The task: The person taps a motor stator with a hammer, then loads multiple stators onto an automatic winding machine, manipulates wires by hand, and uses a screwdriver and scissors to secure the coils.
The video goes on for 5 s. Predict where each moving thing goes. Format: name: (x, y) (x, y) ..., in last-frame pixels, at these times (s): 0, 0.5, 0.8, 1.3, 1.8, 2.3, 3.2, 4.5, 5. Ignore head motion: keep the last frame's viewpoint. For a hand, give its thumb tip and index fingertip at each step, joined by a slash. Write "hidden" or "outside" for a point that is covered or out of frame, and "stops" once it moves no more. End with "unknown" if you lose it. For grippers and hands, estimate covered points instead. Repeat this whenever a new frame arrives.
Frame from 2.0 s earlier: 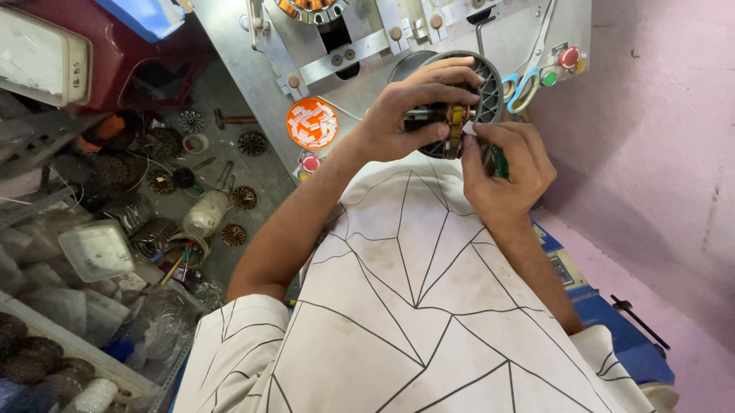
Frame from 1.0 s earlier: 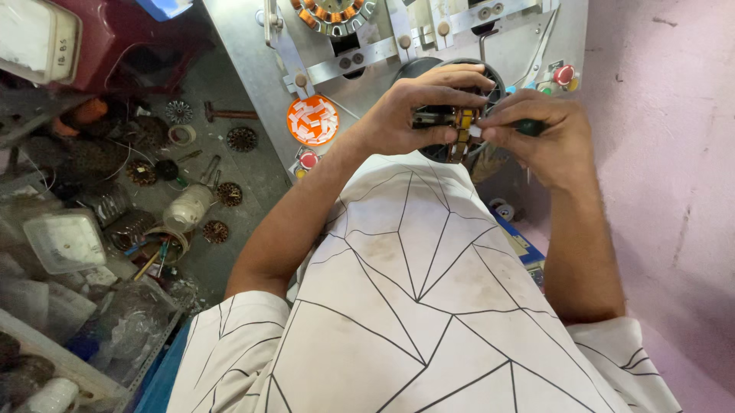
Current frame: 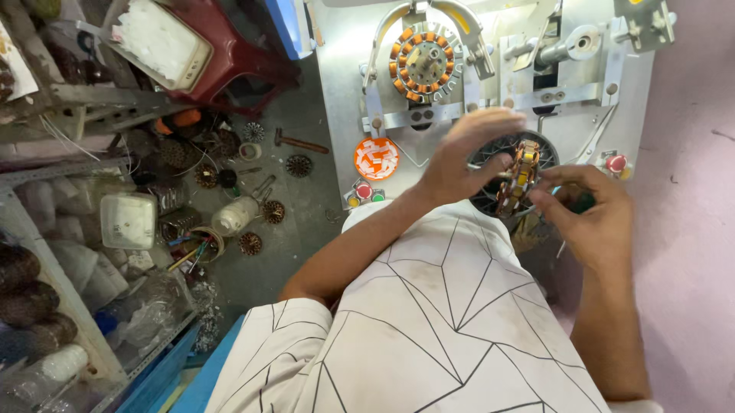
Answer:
green-handled screwdriver: (579, 204) (578, 221) (583, 222) (605, 215) (605, 216) (579, 225) (612, 166) (608, 213) (555, 230)
copper-wound stator with steel shaft: (523, 176) (512, 180) (512, 180) (512, 180) (512, 175) (524, 176) (531, 178) (541, 166) (541, 166)
stator with bright orange coils: (425, 62) (424, 49) (425, 46) (436, 40) stops
small white insulation piece: hidden hidden hidden hidden hidden hidden hidden (391, 149) (505, 204)
left hand: (505, 162)/(514, 128) (460, 76)/(376, 49) (455, 75)/(375, 45) (443, 86)/(386, 56) (526, 220)/(556, 124) (520, 177)/(548, 152) (524, 177)/(546, 161) (392, 148)/(388, 144) (497, 206)/(499, 192)
right hand: (535, 197)/(547, 177) (543, 200)/(553, 188) (550, 202)/(559, 192) (617, 218)/(652, 203) (577, 204)/(666, 220) (553, 208)/(614, 239) (578, 163)/(646, 151) (594, 191)/(596, 179) (508, 211)/(520, 199)

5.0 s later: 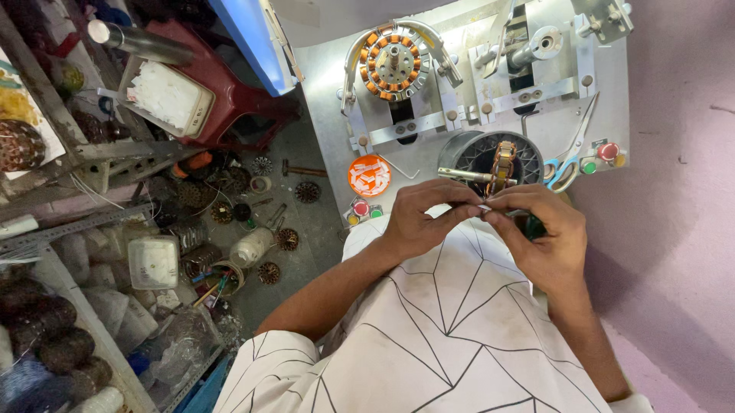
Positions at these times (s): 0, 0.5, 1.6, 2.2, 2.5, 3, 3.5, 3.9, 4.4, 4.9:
green-handled screwdriver: (533, 228) (552, 223) (535, 215) (558, 186) (559, 189) (554, 183) (591, 188) (602, 186) (573, 209) (546, 202)
copper-wound stator with steel shaft: (502, 170) (502, 170) (509, 174) (501, 179) (502, 180) (497, 181) (503, 173) (507, 166) (515, 160) (508, 167)
small white insulation piece: (483, 208) (515, 197) (515, 183) (514, 187) (513, 190) (509, 191) hidden hidden hidden hidden
left hand: (476, 210)/(477, 197) (517, 213)/(513, 177) (504, 178)/(525, 166) (502, 181)/(522, 165) (494, 198)/(518, 169) (490, 197)/(515, 167) (498, 185)/(522, 147) (504, 214)/(529, 122) (504, 185)/(531, 130) (494, 176)/(519, 155)
right hand: (488, 214)/(496, 202) (525, 198)/(538, 192) (517, 190)/(525, 185) (520, 195)/(527, 185) (522, 196)/(525, 183) (511, 190)/(517, 180) (578, 185)/(607, 154) (603, 181)/(635, 179) (541, 196)/(615, 207) (522, 189)/(572, 198)

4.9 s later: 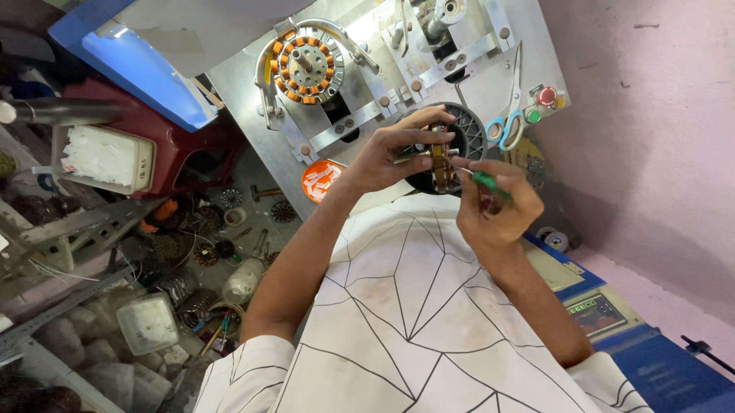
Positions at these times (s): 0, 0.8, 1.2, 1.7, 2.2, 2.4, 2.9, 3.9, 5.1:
green-handled screwdriver: (482, 180) (496, 120) (485, 152) (538, 147) (527, 192) (462, 207) (478, 206) (470, 190) (487, 153)
small white insulation piece: hidden hidden hidden hidden (332, 170) (378, 188) (438, 191) (447, 162) (449, 167)
left hand: (433, 165)/(450, 138) (432, 157)/(431, 105) (426, 153)/(420, 113) (333, 177)/(325, 173) (331, 172)/(325, 169) (380, 194)/(368, 180) (433, 194)/(429, 183) (435, 170)/(445, 141) (426, 178)/(440, 141)
right hand: (460, 171)/(501, 172) (472, 138)/(507, 89) (469, 159)/(475, 142) (517, 161)/(570, 128) (525, 161)/(531, 142) (435, 207)/(434, 190) (449, 195)/(450, 185) (450, 170)/(455, 164) (453, 166)/(455, 155)

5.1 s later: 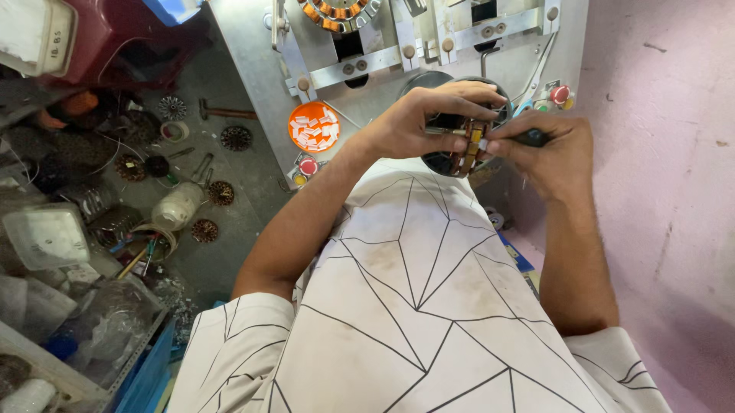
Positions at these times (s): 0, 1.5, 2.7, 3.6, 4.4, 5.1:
green-handled screwdriver: (529, 139) (527, 119) (561, 161) (516, 181) (532, 133) (541, 87)
copper-wound stator with steel shaft: (472, 140) (474, 121) (455, 121) stops
left hand: (464, 153)/(491, 116) (495, 176)/(514, 80) (465, 144)/(490, 114) (463, 144)/(482, 115) stops
right hand: (487, 144)/(493, 134) (535, 110)/(534, 96) (523, 153)/(627, 154) (497, 160)/(543, 198) (502, 131)/(558, 122) (508, 101)/(568, 62)

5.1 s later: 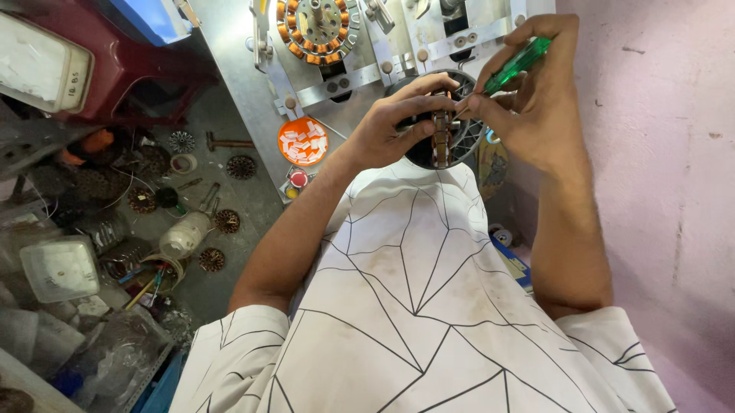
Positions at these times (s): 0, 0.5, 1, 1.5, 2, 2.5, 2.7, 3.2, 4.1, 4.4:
green-handled screwdriver: (503, 76) (507, 123) (536, 167) (533, 166) (324, 73) (326, 85) (328, 90) (331, 108) (426, 159) hidden
copper-wound stator with steel shaft: (441, 128) (435, 120) (444, 109) stops
stator with bright orange coils: (318, 23) (318, 23) (318, 23) (318, 23) (318, 23) outside outside outside stops
left hand: (436, 131)/(454, 104) (419, 123)/(417, 94) (328, 153)/(321, 144) (307, 170)/(309, 157) outside outside outside (322, 154)/(301, 161) (338, 162)/(312, 141) (405, 152)/(404, 99)
right hand: (475, 92)/(522, 48) (482, 116)/(538, 108) (518, 165)/(573, 156) (513, 163)/(575, 158) (289, 78)/(331, 39) (290, 15)/outside (292, 14)/outside (297, 124)/(303, 93) (386, 161)/(387, 142) (407, 152)/(407, 130)

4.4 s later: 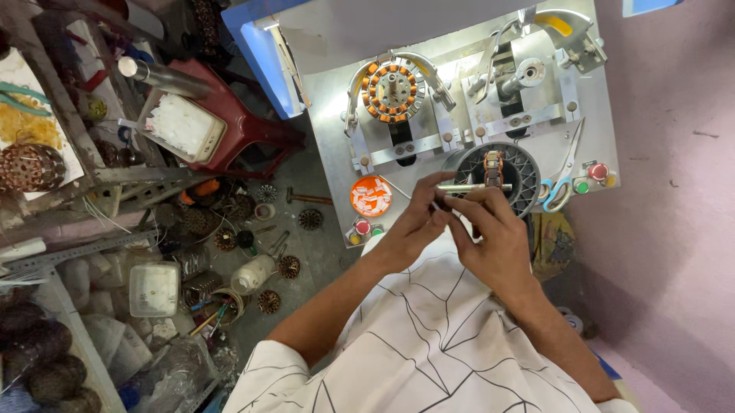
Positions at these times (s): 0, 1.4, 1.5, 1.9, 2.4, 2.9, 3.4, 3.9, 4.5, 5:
green-handled screwdriver: hidden (503, 236) (501, 237) (521, 220) (508, 217) (515, 201) (534, 185) (528, 180) (570, 176) (550, 195)
copper-wound stator with steel shaft: (494, 178) (494, 178) (494, 178) (490, 192) (494, 196) (502, 202) (509, 202) (511, 201) (492, 194) (479, 189)
small white insulation piece: hidden (477, 225) (478, 223) (494, 196) (485, 192) (489, 194) (495, 197) (489, 193) hidden hidden
left hand: (444, 218)/(447, 175) (472, 226)/(473, 216) (472, 224)/(472, 214) (467, 196)/(483, 163) (472, 198)/(485, 176) (476, 194)/(488, 174) (472, 205)/(485, 174) (472, 209)/(483, 178) (470, 188)/(483, 171) (470, 186)/(484, 167)
right hand: (446, 218)/(447, 200) (486, 225)/(488, 217) (487, 224)/(488, 217) (495, 204)/(503, 195) (489, 200)/(494, 194) (495, 198)/(499, 188) (500, 201)/(502, 187) (496, 200)/(499, 185) (569, 172)/(603, 157) (521, 191)/(596, 183)

